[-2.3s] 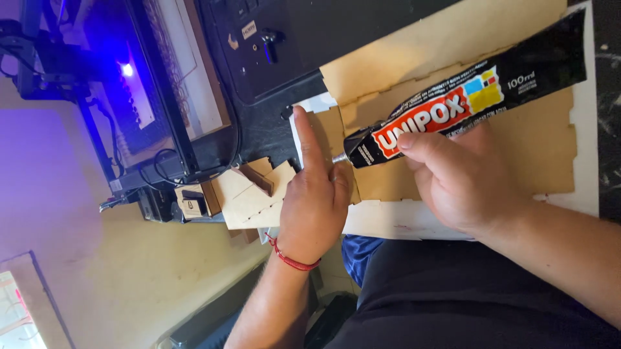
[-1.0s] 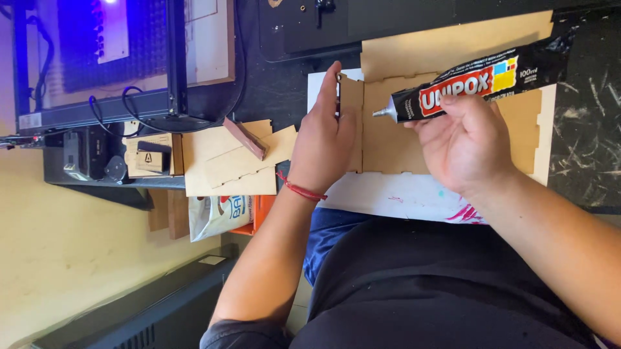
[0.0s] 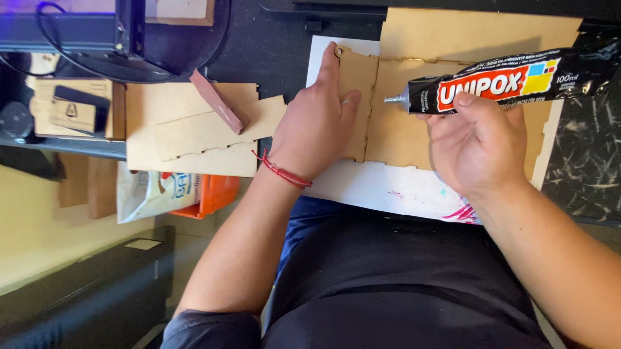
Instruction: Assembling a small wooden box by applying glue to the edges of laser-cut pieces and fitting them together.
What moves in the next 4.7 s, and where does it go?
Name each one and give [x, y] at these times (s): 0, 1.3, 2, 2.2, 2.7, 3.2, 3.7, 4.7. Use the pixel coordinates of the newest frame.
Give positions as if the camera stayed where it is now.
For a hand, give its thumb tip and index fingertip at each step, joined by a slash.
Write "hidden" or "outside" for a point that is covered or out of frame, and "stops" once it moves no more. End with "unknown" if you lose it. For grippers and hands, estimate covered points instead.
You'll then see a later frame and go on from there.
black Unipox glue tube: [505, 83] [462, 139] [445, 137] [446, 124] [459, 125] [461, 112] [456, 97] [455, 81]
left hand: [353, 96]/[329, 47] [358, 100]/[335, 48] [354, 100]/[334, 53] [340, 108]/[338, 64] [331, 117]/[330, 45] [332, 118]/[325, 43] [336, 113]/[322, 43] [328, 116]/[324, 45]
right hand: [455, 98]/[471, 84] [411, 143]/[422, 141] [397, 149]/[408, 143] [401, 132]/[414, 127] [408, 129]/[423, 133] [410, 118]/[425, 122] [407, 102]/[424, 103] [405, 90]/[423, 88]

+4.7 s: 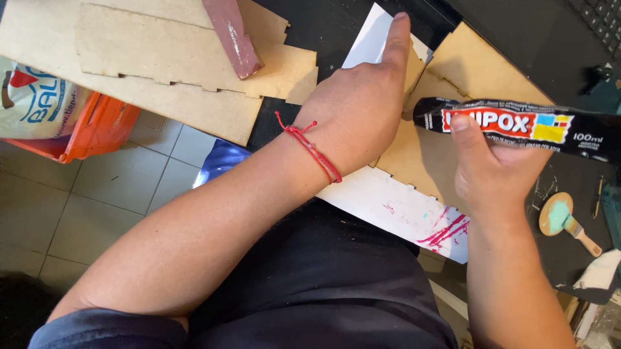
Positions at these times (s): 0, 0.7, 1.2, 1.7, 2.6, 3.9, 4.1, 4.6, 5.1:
black Unipox glue tube: [516, 124] [516, 125] [521, 117] [533, 92] [532, 99] [551, 104] [550, 87] [537, 97] [553, 91]
left hand: [369, 104]/[398, 20] [366, 106]/[398, 19] [366, 106]/[397, 22] [368, 105]/[398, 22] [364, 108]/[395, 22] [405, 102]/[400, 16] [395, 106]/[395, 17] [397, 111]/[393, 17] [389, 111]/[393, 17]
right hand: [461, 111]/[474, 117] [458, 114]/[468, 116] [463, 106]/[474, 106] [478, 80]/[493, 80] [476, 85]/[489, 85] [513, 83]/[528, 77] [509, 68]/[509, 72] [493, 78]/[503, 83] [501, 73]/[528, 69]

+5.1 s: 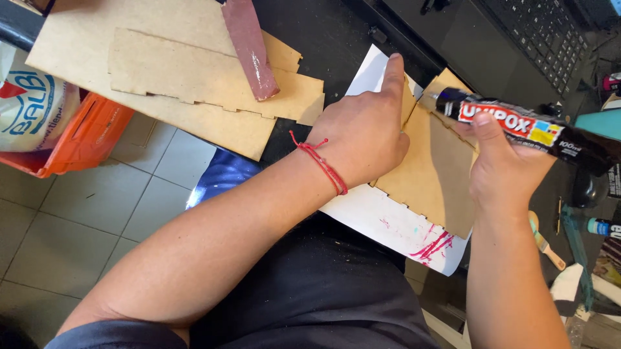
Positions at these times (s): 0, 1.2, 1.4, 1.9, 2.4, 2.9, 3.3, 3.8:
black Unipox glue tube: [524, 126] [544, 127] outside [599, 198] [591, 200] [593, 195] [587, 200] [585, 210]
right hand: [482, 109]/[503, 107] [506, 113]/[530, 114] [606, 151]/[601, 153] [568, 177]/[588, 178] [558, 178]/[575, 177] [559, 172]/[572, 178] [553, 178]/[556, 183] [552, 187]/[568, 189]

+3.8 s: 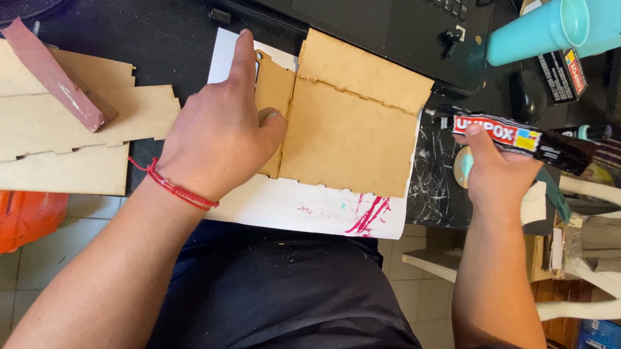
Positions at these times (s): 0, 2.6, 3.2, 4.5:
black Unipox glue tube: [509, 136] hidden [482, 278] [498, 240]
long notched wooden side panel: [73, 122] [10, 54] [315, 223] [353, 189]
left hand: [266, 119]/[242, 33] outside [343, 250]/[347, 244] [307, 204]/[310, 187]

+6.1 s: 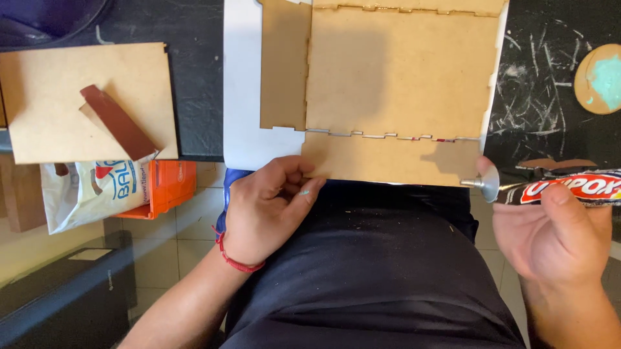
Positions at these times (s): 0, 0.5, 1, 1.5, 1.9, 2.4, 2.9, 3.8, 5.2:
black Unipox glue tube: [577, 189] [561, 196] [566, 146] [558, 39] [512, 17] [516, 15] outside [573, 126] [604, 111]
long notched wooden side panel: [390, 160] [393, 157] [394, 157] [403, 152] [402, 150] [402, 148] [400, 152] [397, 153] [394, 152]
left hand: [319, 184]/[309, 170] [322, 183]/[312, 171] [323, 175]/[315, 171] [401, 181]/[409, 155] [408, 169]/[415, 147] [407, 167]/[415, 145] [405, 171]/[412, 149] stops
right hand: [551, 186]/[572, 118] [541, 205]/[548, 183] [570, 143]/[573, 82] [494, 65]/[514, 40] [462, 45]/[460, 13] [462, 44]/[470, 1] [546, 104]/[546, 90] [498, 129]/[502, 118] [527, 124]/[531, 117]

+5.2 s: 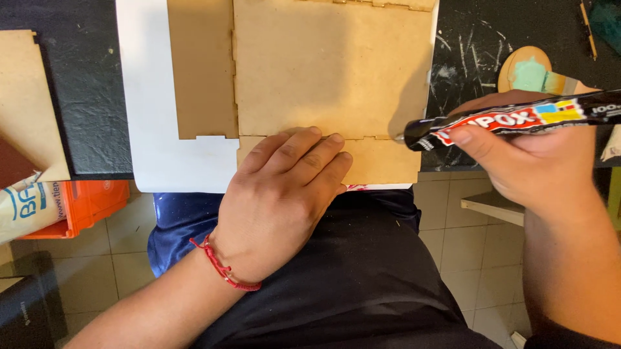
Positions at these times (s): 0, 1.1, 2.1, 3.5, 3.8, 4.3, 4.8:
black Unipox glue tube: [519, 117] [523, 119] [486, 103] [452, 105] [460, 108] [429, 95] [403, 95]
long notched wooden side panel: [330, 162] [331, 163] [328, 167] [322, 165] [322, 165] [318, 170] [318, 171]
left hand: [345, 181]/[346, 157] [347, 184]/[345, 159] [342, 194]/[322, 173] [291, 180]/[298, 163] [291, 182]/[298, 161] [282, 181]/[285, 188] [286, 186]/[293, 174]
right hand: [455, 129]/[459, 122] [459, 130]/[464, 125] [418, 125]/[433, 127] [388, 124]/[398, 119] [398, 124]/[405, 112] [372, 119]/[385, 111] [348, 123]/[357, 116]

